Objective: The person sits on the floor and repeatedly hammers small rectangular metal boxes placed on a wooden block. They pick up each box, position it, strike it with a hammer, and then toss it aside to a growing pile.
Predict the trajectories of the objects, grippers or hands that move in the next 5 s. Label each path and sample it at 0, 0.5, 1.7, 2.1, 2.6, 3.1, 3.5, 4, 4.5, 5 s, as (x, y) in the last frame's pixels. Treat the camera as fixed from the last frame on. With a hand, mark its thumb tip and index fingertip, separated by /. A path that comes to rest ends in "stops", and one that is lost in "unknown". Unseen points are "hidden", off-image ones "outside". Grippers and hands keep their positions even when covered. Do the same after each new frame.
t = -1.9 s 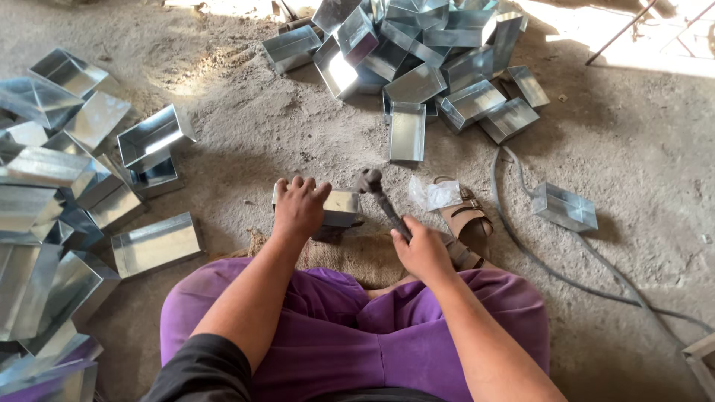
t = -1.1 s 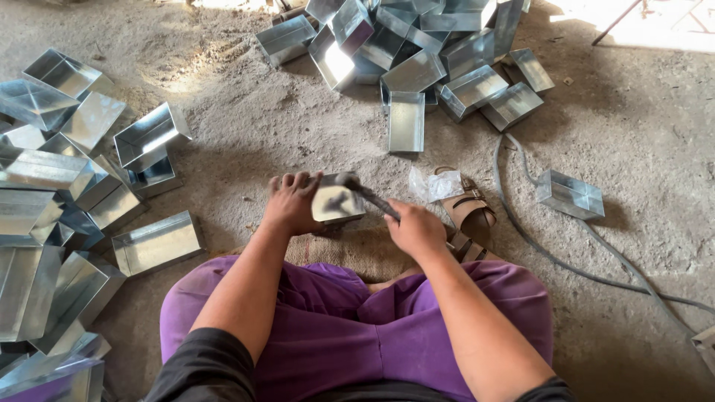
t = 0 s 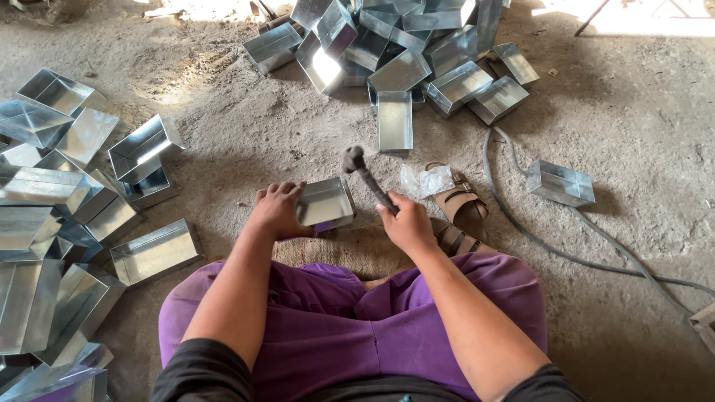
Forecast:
ball-peen hammer: (372, 184) (486, 169) (354, 213) (354, 208) (389, 206) (383, 201) (370, 198) (372, 227) (366, 270) (376, 275)
small rectangular metal box: (313, 207) (295, 217) (294, 207) (295, 207) (302, 207) (303, 215) (304, 212) (286, 201) (445, 116) (472, 94)
left hand: (319, 239)/(301, 180) (293, 209)/(270, 198) (293, 237)/(283, 179) (292, 237)/(283, 179) (317, 216)/(287, 181) (323, 248)/(302, 182) (317, 244)/(302, 182) (305, 237)/(282, 174) (466, 130)/(470, 46) (258, 296)/(243, 266)
right hand: (379, 208)/(383, 203) (444, 209)/(447, 191) (364, 224)/(371, 224) (365, 225)/(374, 234) (389, 216)/(390, 227) (382, 214)/(385, 227) (375, 221)/(382, 229) (366, 240)/(375, 248) (387, 279)/(390, 286) (395, 281)/(395, 275)

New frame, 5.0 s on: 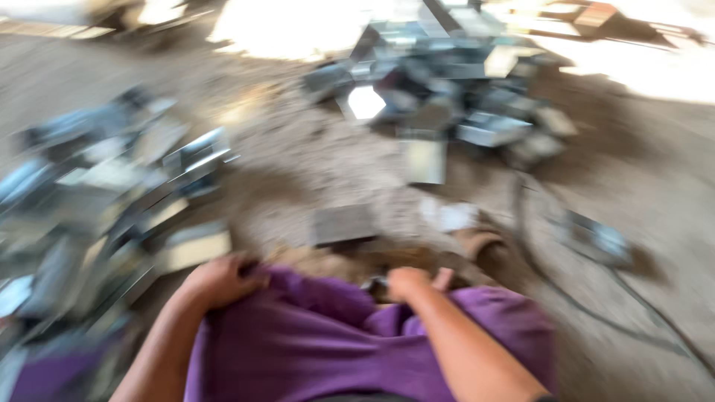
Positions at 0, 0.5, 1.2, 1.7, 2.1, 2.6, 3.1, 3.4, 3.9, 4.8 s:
ball-peen hammer: (380, 287) (403, 257) (399, 268) (412, 241) (413, 201) (379, 203) (371, 219) (388, 200) (382, 208) (424, 176)
small rectangular metal box: hidden outside (204, 389) (268, 182) (300, 213) (304, 205) (305, 204) (307, 199) stops
left hand: (264, 283)/(256, 256) (219, 355)/(207, 335) (205, 336)/(206, 334) (239, 191)/(223, 167) (269, 213)/(265, 191) (275, 215)/(268, 196) (280, 209)/(269, 189) (324, 235)/(308, 178) (318, 240)/(308, 183) (319, 200)/(322, 196)
right hand: (397, 295)/(398, 289) (407, 269)/(408, 252) (403, 276)/(408, 253) (416, 254)/(428, 247) (408, 214)/(414, 198) (382, 216)/(384, 206) (377, 227)/(376, 215) (386, 209)/(389, 201) (384, 219)/(385, 213) (412, 198)/(416, 184)

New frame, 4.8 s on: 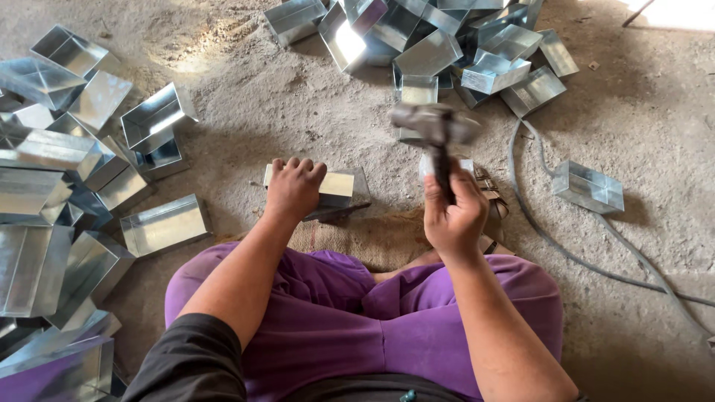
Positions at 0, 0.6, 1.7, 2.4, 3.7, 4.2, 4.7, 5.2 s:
ball-peen hammer: (440, 156) (462, 159) (449, 165) (398, 185) (380, 196) (408, 176) (396, 178) (394, 180)
small rectangular metal box: (311, 188) (352, 184) (315, 191) (311, 203) (310, 190) (310, 208) (315, 193) (295, 200)
left hand: (314, 180)/(317, 174) (324, 184)/(326, 171) (318, 186)/(327, 176) (330, 200)/(310, 167) (319, 223)/(309, 159) (316, 199)/(294, 174) (310, 219)/(312, 162) (285, 188)/(277, 190)
right hand: (427, 182)/(431, 165) (454, 178)/(459, 167) (437, 182)/(437, 179) (397, 198)/(407, 185) (377, 202)/(384, 201) (399, 190)/(399, 190) (392, 189)/(396, 196) (391, 194)/(395, 200)

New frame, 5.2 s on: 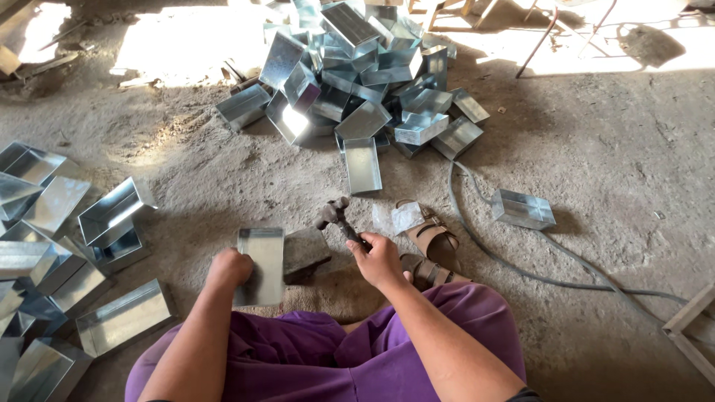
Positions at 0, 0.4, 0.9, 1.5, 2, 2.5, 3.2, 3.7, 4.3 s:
ball-peen hammer: (349, 230) (368, 211) (334, 231) (353, 187) (365, 207) (339, 234) (328, 238) (331, 250) (425, 206)
small rectangular metal box: (259, 266) (264, 258) (263, 255) (322, 242) (282, 253) (270, 255) (286, 253) (276, 249) (264, 266)
left hand: (247, 255)/(240, 259) (274, 249)/(276, 239) (275, 248)/(276, 238) (287, 244)/(287, 231) (284, 247)/(287, 237) (278, 247)/(280, 239) (295, 288)/(278, 226) (283, 275)/(269, 223) (260, 261)/(225, 246)
right hand: (348, 243)/(352, 249) (373, 228)/(372, 219) (339, 244)/(342, 235) (341, 210)/(334, 214) (369, 225)/(373, 212) (345, 247)/(348, 229) (331, 243)/(338, 238) (334, 254)/(343, 255) (402, 224)/(403, 208)

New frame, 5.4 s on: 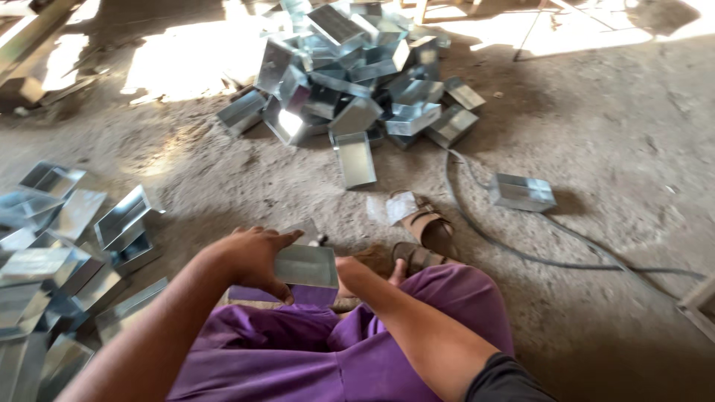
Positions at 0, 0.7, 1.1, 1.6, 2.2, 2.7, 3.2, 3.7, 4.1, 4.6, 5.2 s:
ball-peen hammer: (320, 241) (332, 271) (360, 262) (376, 240) (351, 208) (343, 209) (362, 177) (278, 210) (282, 196) (383, 167) (331, 217)
small rectangular metal box: (293, 275) (414, 89) stops
small rectangular metal box: outside outside outside outside (211, 245) (269, 239) (293, 234) (296, 232) (302, 230) (254, 243) (263, 246)
left hand: (286, 302)/(299, 229) (254, 291)/(242, 251) outside outside (221, 231)/(220, 226) (279, 229)/(283, 224) (274, 236)/(272, 224) (284, 234)/(280, 225) (284, 235)/(281, 225) (269, 233)/(275, 230) (266, 228)/(270, 221)
right hand: (329, 277)/(330, 263) (345, 285)/(345, 282) (363, 279)/(366, 267) (377, 253)/(384, 251) (350, 224)/(356, 215) (342, 221)/(341, 207) (357, 199)/(360, 195) (294, 219)/(294, 214) (289, 217)/(281, 197) (359, 190)/(364, 176) (338, 233)/(336, 220)

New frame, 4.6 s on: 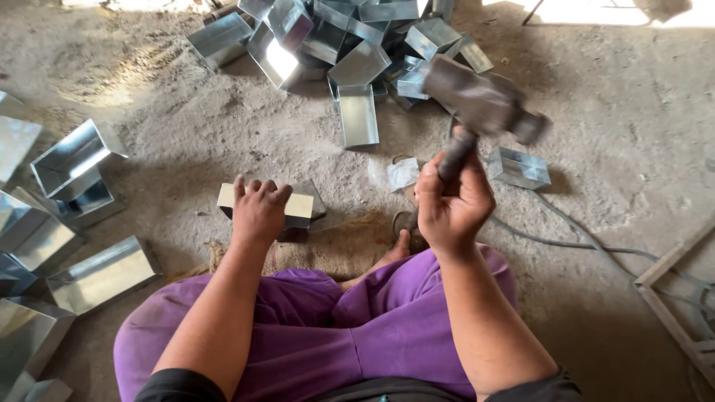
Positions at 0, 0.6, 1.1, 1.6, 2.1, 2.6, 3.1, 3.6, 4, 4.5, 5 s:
ball-peen hammer: (461, 145) (358, 186) (373, 183) (390, 175) (344, 189) (342, 196) (359, 184) (374, 183) (438, 139) (361, 172) (376, 137)
small rectangular metal box: (266, 207) (276, 211) (275, 210) (271, 227) (261, 230) (259, 213) (263, 215) (275, 226) (261, 206) (258, 210) (309, 205)
left hand: (281, 196)/(287, 192) (277, 189)/(281, 181) (300, 245)/(271, 181) (285, 236)/(244, 184) (269, 218)/(239, 196) (279, 246)/(255, 182) (288, 200)/(244, 180) (253, 210)/(259, 192) (274, 201)/(280, 194) (274, 199)/(275, 183) (289, 198)/(284, 190)
right hand: (425, 169)/(435, 153) (364, 204)/(363, 189) (362, 197)/(365, 193) (380, 189)/(381, 194) (347, 205)/(347, 208) (339, 207)/(338, 201) (355, 196)/(359, 191) (367, 189)/(366, 189) (423, 170)/(415, 153) (358, 190)/(361, 190) (378, 168)/(364, 166)

